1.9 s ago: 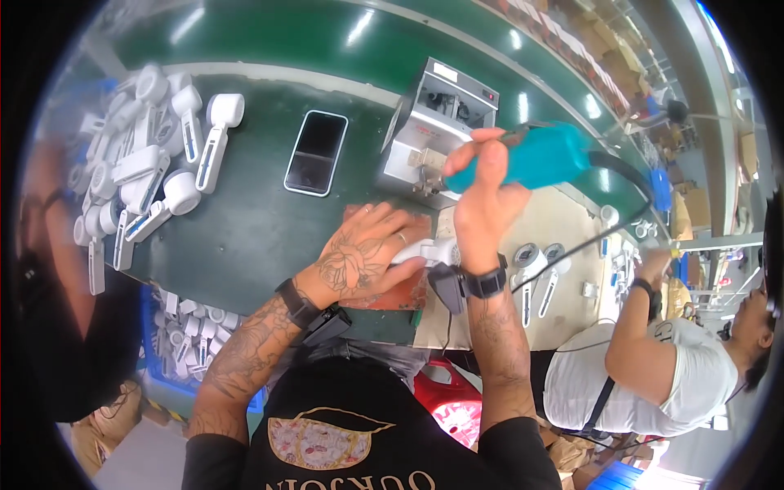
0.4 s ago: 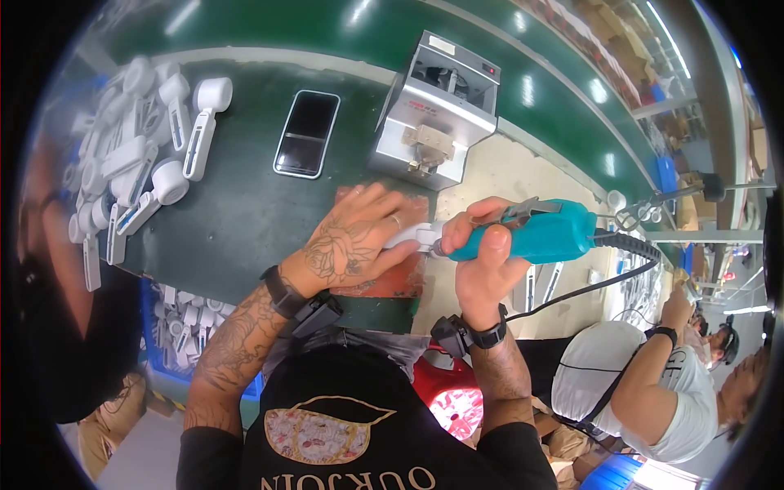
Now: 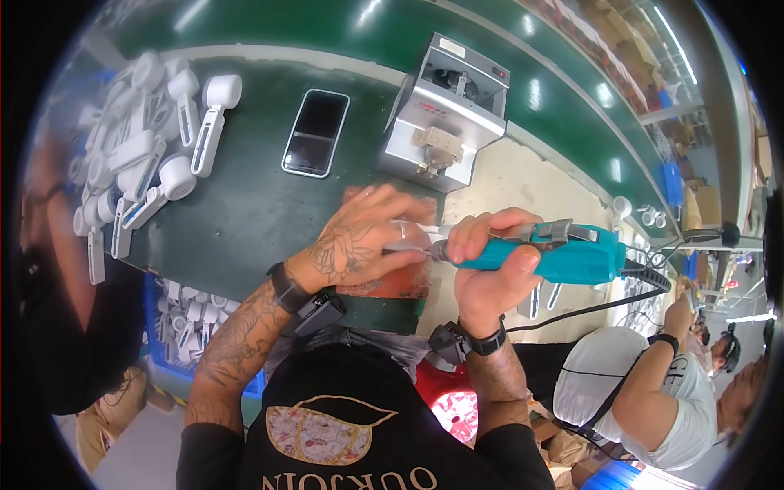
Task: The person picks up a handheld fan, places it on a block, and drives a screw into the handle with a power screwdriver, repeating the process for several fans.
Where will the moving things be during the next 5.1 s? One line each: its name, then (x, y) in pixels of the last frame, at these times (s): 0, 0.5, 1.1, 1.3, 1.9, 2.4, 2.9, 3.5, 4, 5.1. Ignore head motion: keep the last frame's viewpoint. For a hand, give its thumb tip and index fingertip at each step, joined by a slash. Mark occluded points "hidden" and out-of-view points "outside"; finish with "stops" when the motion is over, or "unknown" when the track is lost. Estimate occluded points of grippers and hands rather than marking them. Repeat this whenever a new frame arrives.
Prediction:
teal power screwdriver: (544, 255) (542, 259) (538, 253) (532, 250) (569, 303) (541, 346) (551, 391) (553, 284) (538, 130) (529, 198)
white handheld fan: (423, 238) (424, 239) (424, 244) (423, 242) (433, 271) hidden hidden hidden hidden hidden
white handheld fan: (535, 295) (535, 295) (535, 295) (535, 295) (535, 295) (535, 295) (547, 272) (499, 266) (433, 240) (428, 241)
left hand: (414, 258)/(423, 245) (412, 256)/(419, 247) (415, 254)/(420, 232) (414, 253)/(427, 225) (395, 274)/(408, 246) (127, 143)/(129, 125) (542, 293)/(515, 269) (455, 262)/(460, 245) (420, 254)/(428, 217) (424, 253)/(429, 216)
right hand: (535, 262)/(496, 215) (533, 268)/(495, 219) (510, 253)/(486, 220) (500, 251)/(482, 229) (583, 311)/(545, 270) (517, 363)/(496, 314) (524, 405)/(513, 356) (536, 286)/(519, 259) (512, 117)/(488, 108) (498, 193)/(475, 189)

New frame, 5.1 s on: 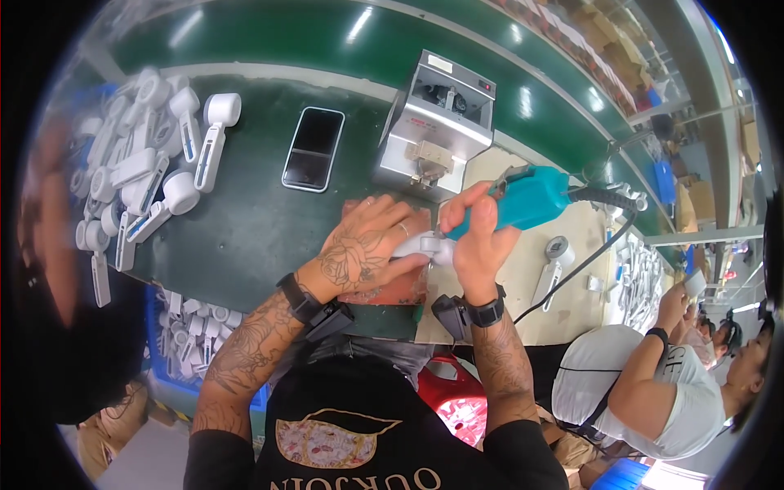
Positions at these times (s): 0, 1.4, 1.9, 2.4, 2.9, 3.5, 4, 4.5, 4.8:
teal power screwdriver: (517, 203) (522, 233) (520, 228) (541, 326) (545, 366) (562, 330) (542, 259) (542, 264) (541, 257)
white handheld fan: (554, 267) (554, 267) (554, 267) (554, 267) (554, 267) (500, 264) (429, 274) stops
left hand: (420, 261)/(424, 225) (416, 254)/(426, 223) (410, 271)/(416, 244) (115, 161)/(103, 147) (556, 279)/(540, 258) (477, 270)/(480, 254) (420, 280)/(427, 248) (424, 272)/(419, 252) (423, 274)/(415, 257)
right hand: (487, 199)/(466, 198) (493, 230)/(472, 216) (486, 220)/(470, 217) (518, 320)/(500, 302) (521, 381)/(500, 340) (550, 345)/(520, 306) (527, 270)/(489, 220) (525, 274)/(490, 223) (515, 266)/(481, 217)

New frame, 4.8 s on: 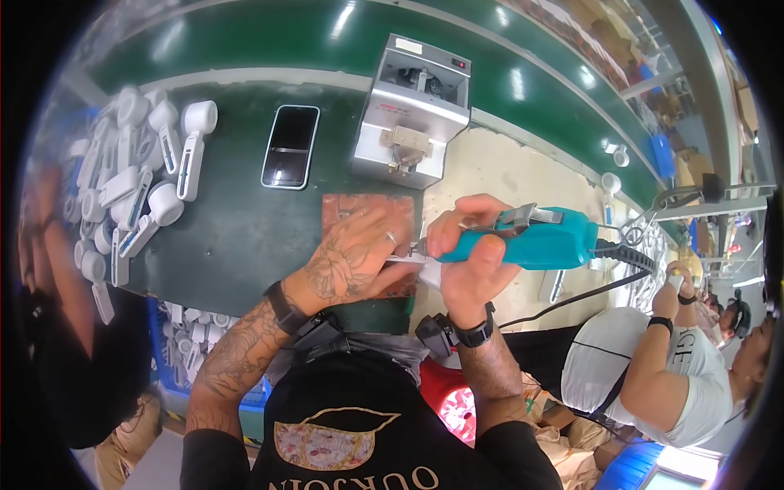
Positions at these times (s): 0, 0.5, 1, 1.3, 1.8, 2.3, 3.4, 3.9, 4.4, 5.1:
teal power screwdriver: (527, 240) (525, 252) (552, 203) (493, 106) (514, 165) (515, 187) (484, 119) (525, 217) (506, 209) (556, 315)
white handheld fan: (418, 262) (418, 267) (422, 242) (413, 236) (417, 233) (417, 235) (412, 234) (414, 233) (409, 232) (188, 151)
left hand: (410, 266)/(398, 248) (407, 274)/(404, 247) (405, 247)/(404, 223) (404, 250)/(409, 219) (409, 249)/(409, 211) (409, 250)/(408, 213) (405, 243)/(416, 215) (401, 244)/(410, 218) (399, 244)/(407, 213) (189, 188)/(173, 161)
right hand: (496, 252)/(461, 201) (491, 263)/(462, 209) (542, 202)/(491, 155) (453, 94)/(438, 91) (474, 154)/(453, 148) (479, 179)/(458, 168) (446, 107)/(434, 111) (492, 213)/(469, 194) (465, 213)/(451, 208) (560, 327)/(525, 281)

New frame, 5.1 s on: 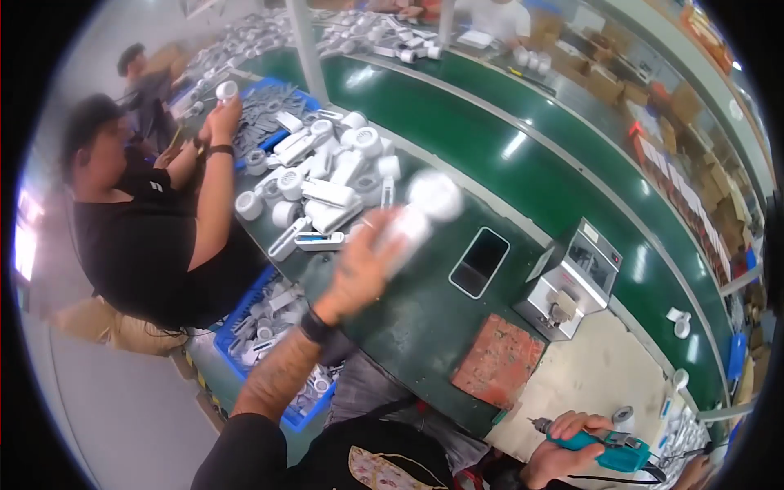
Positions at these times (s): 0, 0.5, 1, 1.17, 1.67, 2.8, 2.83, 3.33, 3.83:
teal power screwdriver: (600, 446) (551, 421) (568, 478) (573, 473) (595, 430) (603, 386) (603, 387) (606, 387) (624, 298)
white handheld fan: (622, 420) (622, 420) (619, 419) (618, 411) (550, 385) (524, 382) (525, 382) (527, 380) (525, 366)
left hand: (399, 242)/(394, 213) (511, 274)/(505, 279) (610, 442)/(606, 418) (607, 422)/(604, 405) (526, 383)/(539, 372) (510, 385)/(522, 365) (510, 385)/(521, 366) (514, 382)/(525, 362) (514, 378)/(530, 350)
right hand: (600, 453)/(590, 420) (526, 422)/(535, 404) (548, 477)/(555, 451) (556, 477)/(561, 446) (582, 435)/(573, 405) (587, 386)/(577, 351) (586, 387)/(577, 352) (589, 387)/(579, 349) (608, 286)/(596, 276)

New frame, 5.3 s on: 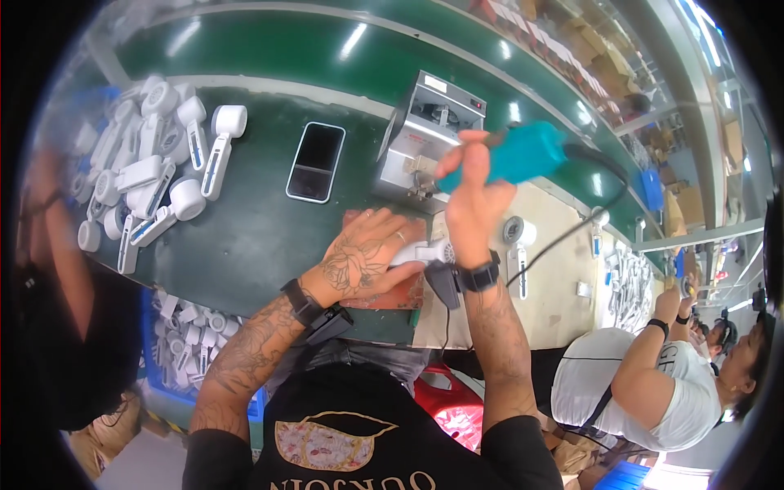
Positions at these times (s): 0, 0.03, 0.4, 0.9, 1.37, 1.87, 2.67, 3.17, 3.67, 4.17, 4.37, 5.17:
teal power screwdriver: (508, 158) (504, 151) (513, 182) (515, 242) (520, 241) (533, 306) (547, 352) (549, 346) (560, 241) (496, 152) (513, 192) (503, 220)
white handheld fan: (423, 252) (421, 254) (422, 256) (420, 256) (429, 256) (420, 274) hidden hidden hidden hidden hidden hidden
white handheld fan: (518, 250) (518, 250) (518, 250) (518, 250) (518, 250) (518, 250) (518, 250) (523, 253) (441, 253) (419, 251) stops
left hand: (414, 268)/(417, 233) (414, 268)/(417, 232) (410, 261)/(419, 233) (414, 265)/(421, 239) (419, 262)/(429, 238) (394, 291)/(405, 265) (508, 257)/(490, 239) (500, 254)/(489, 237) (419, 268)/(419, 241) stops
right hand: (483, 155)/(465, 153) (476, 146)/(460, 146) (475, 169)/(458, 169) (487, 240)/(467, 224) (477, 237)/(461, 235) (483, 308)/(476, 292) (529, 362)/(516, 324) (535, 355)/(526, 313) (550, 243)/(509, 208) (469, 143)/(453, 145) (481, 178)/(460, 177) (472, 218)/(456, 217)

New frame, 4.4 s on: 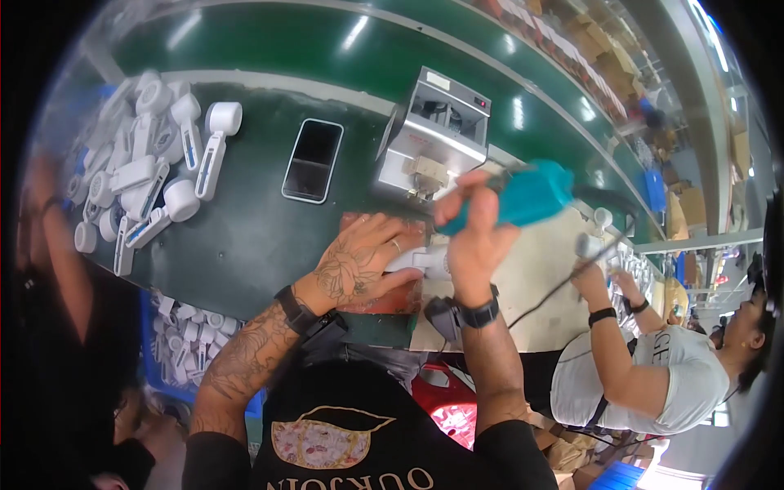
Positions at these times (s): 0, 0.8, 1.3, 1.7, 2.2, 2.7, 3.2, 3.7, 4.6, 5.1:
teal power screwdriver: (514, 198) (504, 227) (502, 159) (527, 225) (508, 260) (525, 282) (532, 344) (544, 374) (558, 239) (497, 153)
white handheld fan: hidden (535, 262) (535, 262) (535, 262) (535, 262) (535, 262) (535, 262) (550, 256) (436, 263) (416, 255)
left hand: (414, 277)/(418, 240) (413, 274)/(415, 243) (408, 274)/(417, 238) (405, 263)/(416, 237) (406, 268)/(418, 236) (409, 290)/(418, 269) (142, 146)/(119, 133) (550, 272)/(537, 248) (406, 268)/(412, 244) (409, 274)/(419, 234)
right hand: (480, 184)/(459, 181) (470, 226)/(454, 222) (472, 144)/(457, 140) (494, 212)/(472, 199) (478, 260)/(460, 241) (515, 278)/(489, 254) (511, 339)/(502, 319) (525, 387)/(507, 348) (552, 241)/(512, 201) (468, 145)/(451, 145)

